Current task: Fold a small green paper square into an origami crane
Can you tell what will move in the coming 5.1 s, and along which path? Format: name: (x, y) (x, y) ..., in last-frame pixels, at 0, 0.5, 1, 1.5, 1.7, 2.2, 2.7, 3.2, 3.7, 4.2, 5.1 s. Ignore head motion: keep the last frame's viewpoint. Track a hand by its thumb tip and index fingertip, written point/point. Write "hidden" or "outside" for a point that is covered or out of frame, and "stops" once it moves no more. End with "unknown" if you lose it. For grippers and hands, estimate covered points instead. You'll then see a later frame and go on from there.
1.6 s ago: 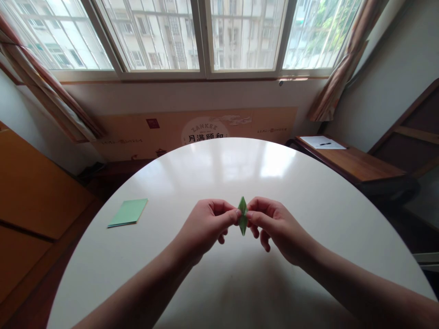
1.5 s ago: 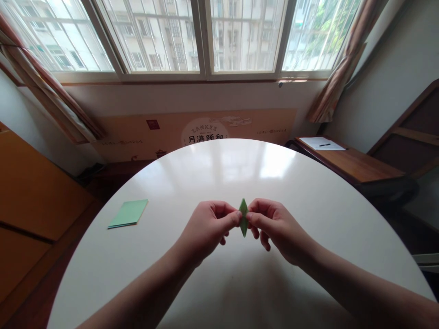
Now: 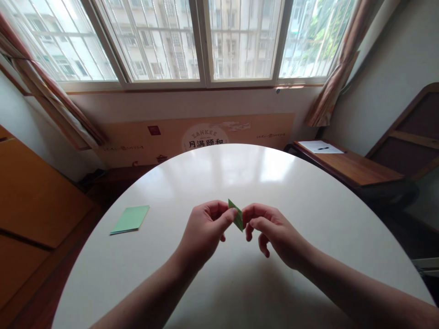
folded green origami paper: (236, 216) (242, 211) (243, 218) (244, 207) (241, 208) (240, 210) (235, 210) (240, 219) stops
left hand: (238, 211)/(239, 220) (239, 206)/(242, 219) (245, 219)/(244, 226) (248, 218)/(248, 217) (248, 218)/(250, 217) (243, 213)/(247, 219) (243, 216)/(243, 218) (242, 218)/(238, 229) (242, 221)/(242, 231) (240, 211)/(240, 230) (241, 211)/(239, 226)
right hand: (248, 225)/(240, 223) (243, 213)/(245, 225) (242, 219)/(247, 226) (246, 215)/(246, 217) (245, 217)/(246, 217) (243, 218)/(243, 209) (241, 220)/(242, 217) (244, 215)/(243, 223) (241, 222)/(243, 224) (242, 218)/(242, 221) (241, 223)/(240, 222)

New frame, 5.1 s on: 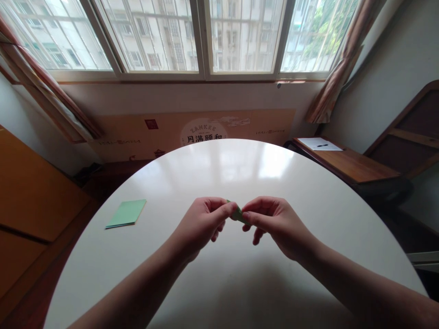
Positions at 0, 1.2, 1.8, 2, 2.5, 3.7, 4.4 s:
left hand: (241, 206)/(238, 220) (239, 208)/(241, 213) (240, 214)/(241, 222) (241, 214)/(240, 223) (241, 215)/(242, 224) (242, 220)/(243, 230) (244, 217)/(242, 227)

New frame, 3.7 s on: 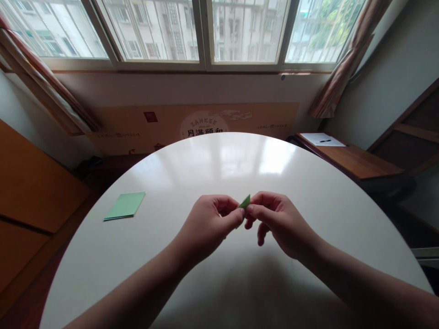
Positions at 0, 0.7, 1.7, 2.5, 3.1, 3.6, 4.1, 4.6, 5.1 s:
folded green origami paper: (244, 206) (244, 207) (242, 206) (239, 204) (246, 205) (243, 208) (243, 206) (242, 217) (242, 214)
left hand: (244, 214)/(245, 223) (246, 211)/(243, 221) (245, 207)/(245, 214) (242, 201)/(241, 210) (244, 212)/(244, 220) (246, 210)/(245, 220) (247, 206)/(246, 212) (241, 205)/(242, 217) (238, 197)/(239, 219)
right hand: (244, 208)/(246, 215) (243, 210)/(246, 213) (243, 213)/(244, 219) (246, 202)/(242, 208) (245, 211)/(244, 213) (247, 206)/(242, 209) (242, 212)/(244, 218) (242, 219)/(245, 226) (242, 215)/(243, 223)

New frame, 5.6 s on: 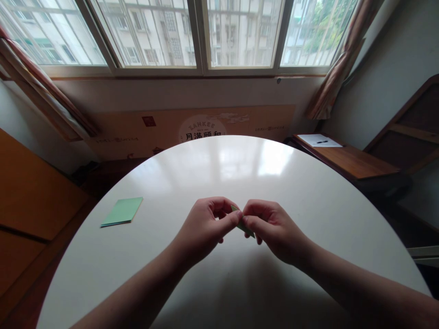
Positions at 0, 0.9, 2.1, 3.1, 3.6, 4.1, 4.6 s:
folded green origami paper: (241, 222) (241, 221) (245, 206) (241, 206) stops
left hand: (243, 215)/(242, 220) (242, 216)/(242, 219) (244, 208)/(244, 212) (242, 205)/(242, 212) (241, 207)/(242, 212) (242, 210)/(241, 212) (240, 211)/(242, 213)
right hand: (243, 221)/(246, 232) (240, 220)/(241, 225) (242, 209)/(243, 214) (241, 205)/(236, 209) (240, 209)/(235, 211) (238, 212)/(234, 211) (240, 210)/(239, 214)

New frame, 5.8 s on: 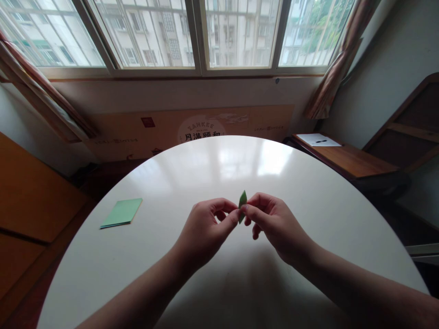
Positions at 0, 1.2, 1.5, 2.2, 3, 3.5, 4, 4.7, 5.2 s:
folded green origami paper: (242, 206) (242, 208) (241, 208) (239, 215) (237, 217) (240, 208) (235, 205) (240, 207) (237, 203)
left hand: (243, 212)/(244, 220) (241, 214)/(240, 226) (239, 209)/(239, 215) (237, 215)/(239, 220) (238, 207)/(237, 216) (242, 211)/(241, 217) (236, 208)/(235, 215) (226, 212)/(231, 217) (235, 210)/(234, 211)
right hand: (240, 208)/(244, 215) (240, 210)/(240, 215) (240, 211)/(240, 217) (237, 216)/(238, 224) (235, 216)/(236, 222) (239, 207)/(239, 215) (233, 209)/(233, 210) (232, 217)/(228, 221) (237, 210)/(229, 214)

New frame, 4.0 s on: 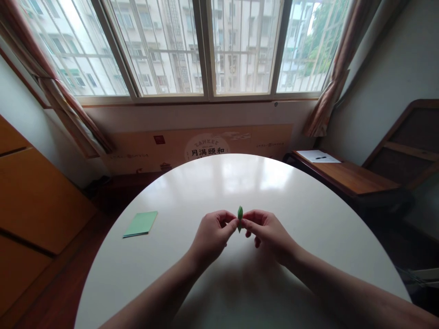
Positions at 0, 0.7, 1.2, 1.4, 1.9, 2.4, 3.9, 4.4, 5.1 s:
folded green origami paper: (240, 218) (244, 220) (242, 216) (242, 217) (245, 215) (245, 216) stops
left hand: (241, 220)/(240, 226) (233, 223)/(237, 227) (240, 221)/(239, 222) (241, 222)/(240, 221) (241, 223)/(242, 222) (238, 222)/(242, 223) (238, 221)/(245, 218) (241, 222)/(247, 216) (240, 221)/(243, 222)
right hand: (239, 221)/(238, 222) (238, 227)/(235, 231) (241, 222)/(235, 225) (241, 222)/(236, 226) (243, 221)/(239, 227) (243, 222)/(239, 228) (244, 222)/(239, 226) (245, 223)/(237, 225) (243, 225)/(237, 229)

